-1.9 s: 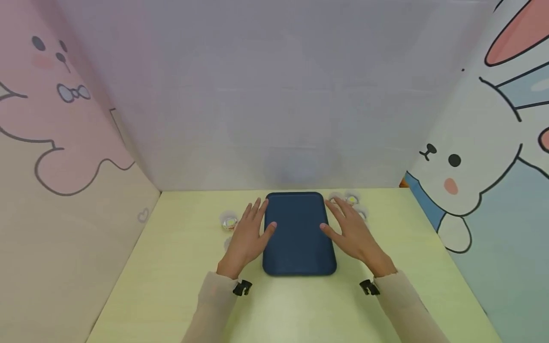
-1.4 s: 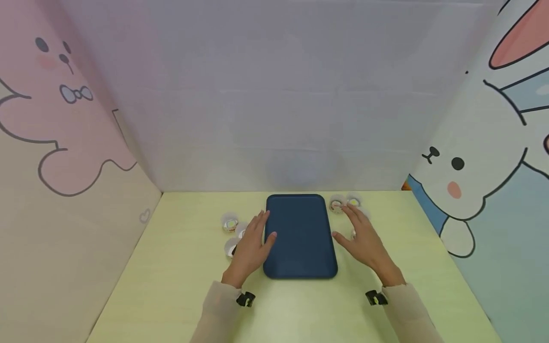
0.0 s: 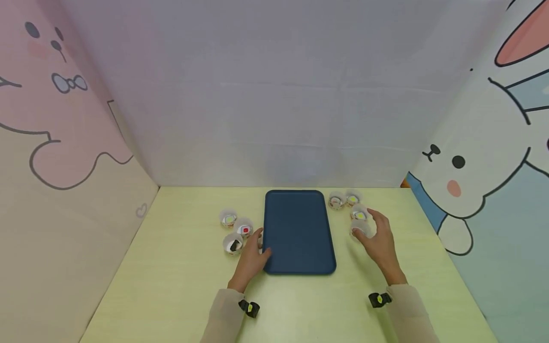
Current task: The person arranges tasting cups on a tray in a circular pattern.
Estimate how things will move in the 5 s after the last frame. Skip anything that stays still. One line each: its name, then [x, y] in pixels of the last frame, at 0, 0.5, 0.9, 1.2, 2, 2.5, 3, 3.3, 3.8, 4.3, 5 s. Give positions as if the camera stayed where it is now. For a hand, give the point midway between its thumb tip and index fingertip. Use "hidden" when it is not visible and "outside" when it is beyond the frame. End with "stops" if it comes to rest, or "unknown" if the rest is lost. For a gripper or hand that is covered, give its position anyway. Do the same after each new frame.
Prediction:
white tasting cup with red item: [359, 229] [359, 229] [359, 229] [359, 229] [361, 230] [361, 230] [360, 229] [358, 224] [351, 214] [337, 202] [316, 196]
right hand: [361, 220] [364, 220] [365, 223] [364, 224] [358, 230] [357, 230] [356, 227] [354, 222] [346, 213] [333, 199] [312, 196]

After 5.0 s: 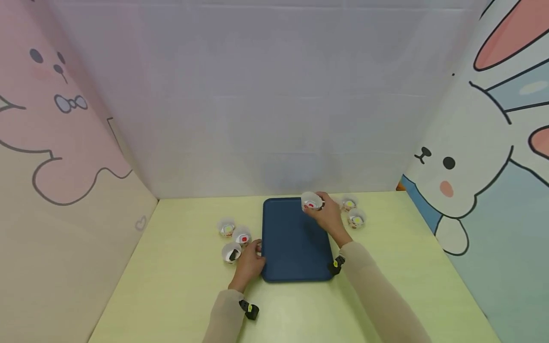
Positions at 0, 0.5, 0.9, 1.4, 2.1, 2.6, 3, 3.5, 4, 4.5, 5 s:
white tasting cup with red item: [311, 202] [302, 205] [297, 207] [294, 210] stops
right hand: [308, 202] [299, 205] [294, 207] [291, 210] [291, 210] [296, 202] [302, 196] [312, 193] [327, 193] [343, 194] [356, 199]

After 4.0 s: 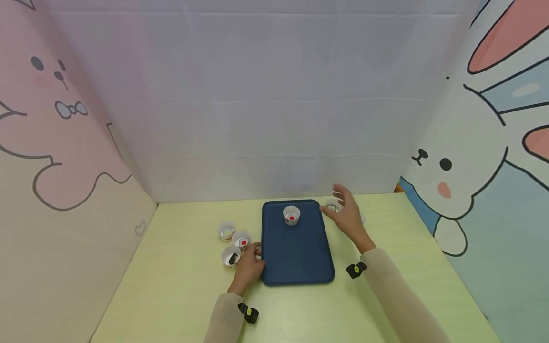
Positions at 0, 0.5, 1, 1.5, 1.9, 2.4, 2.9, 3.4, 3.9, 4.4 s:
right hand: [326, 195] [341, 197] [354, 201] [361, 207] [364, 212] [358, 214] [355, 216] stops

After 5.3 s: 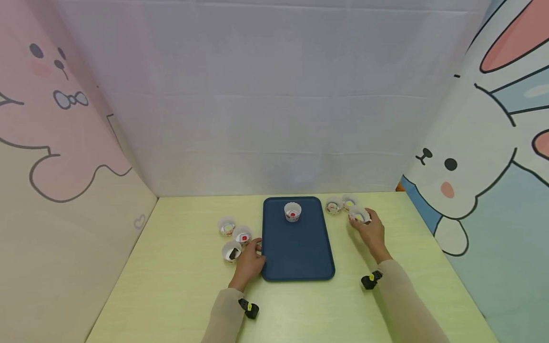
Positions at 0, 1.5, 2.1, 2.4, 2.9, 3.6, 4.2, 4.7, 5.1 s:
white tasting cup with yellow item: [359, 216] [329, 208] [318, 211] [315, 214] [311, 217] stops
right hand: [357, 213] [324, 206] [315, 211] [312, 214] [307, 217] stops

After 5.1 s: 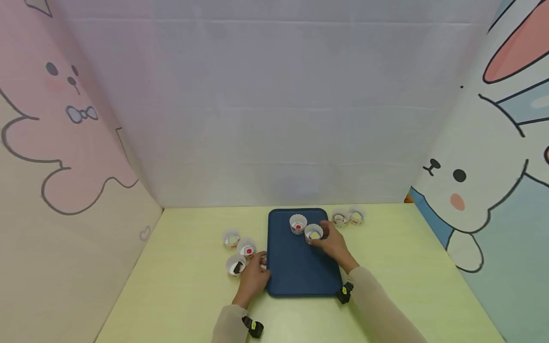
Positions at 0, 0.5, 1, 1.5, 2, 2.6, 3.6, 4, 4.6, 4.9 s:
right hand: [315, 232] [320, 227] [327, 221] [333, 218] [342, 215] [351, 209] [363, 203] [361, 203] [359, 210] [357, 211]

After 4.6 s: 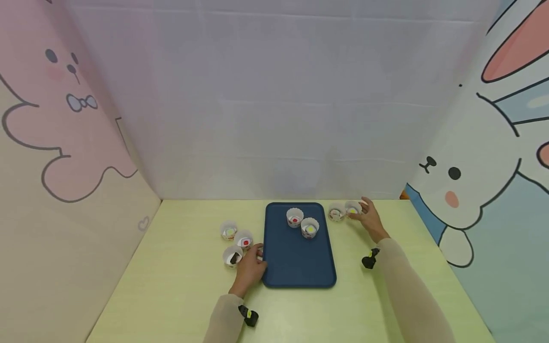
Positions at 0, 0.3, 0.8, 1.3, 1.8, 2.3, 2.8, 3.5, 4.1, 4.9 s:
white tasting cup with yellow item: [353, 210] [353, 209] [352, 212] [351, 215] [352, 217] [355, 216] [357, 216] [357, 216] [351, 217] [336, 232]
right hand: [355, 205] [353, 207] [350, 209] [349, 214] [350, 216] [352, 214] [354, 214] [353, 214] [347, 216] [332, 231]

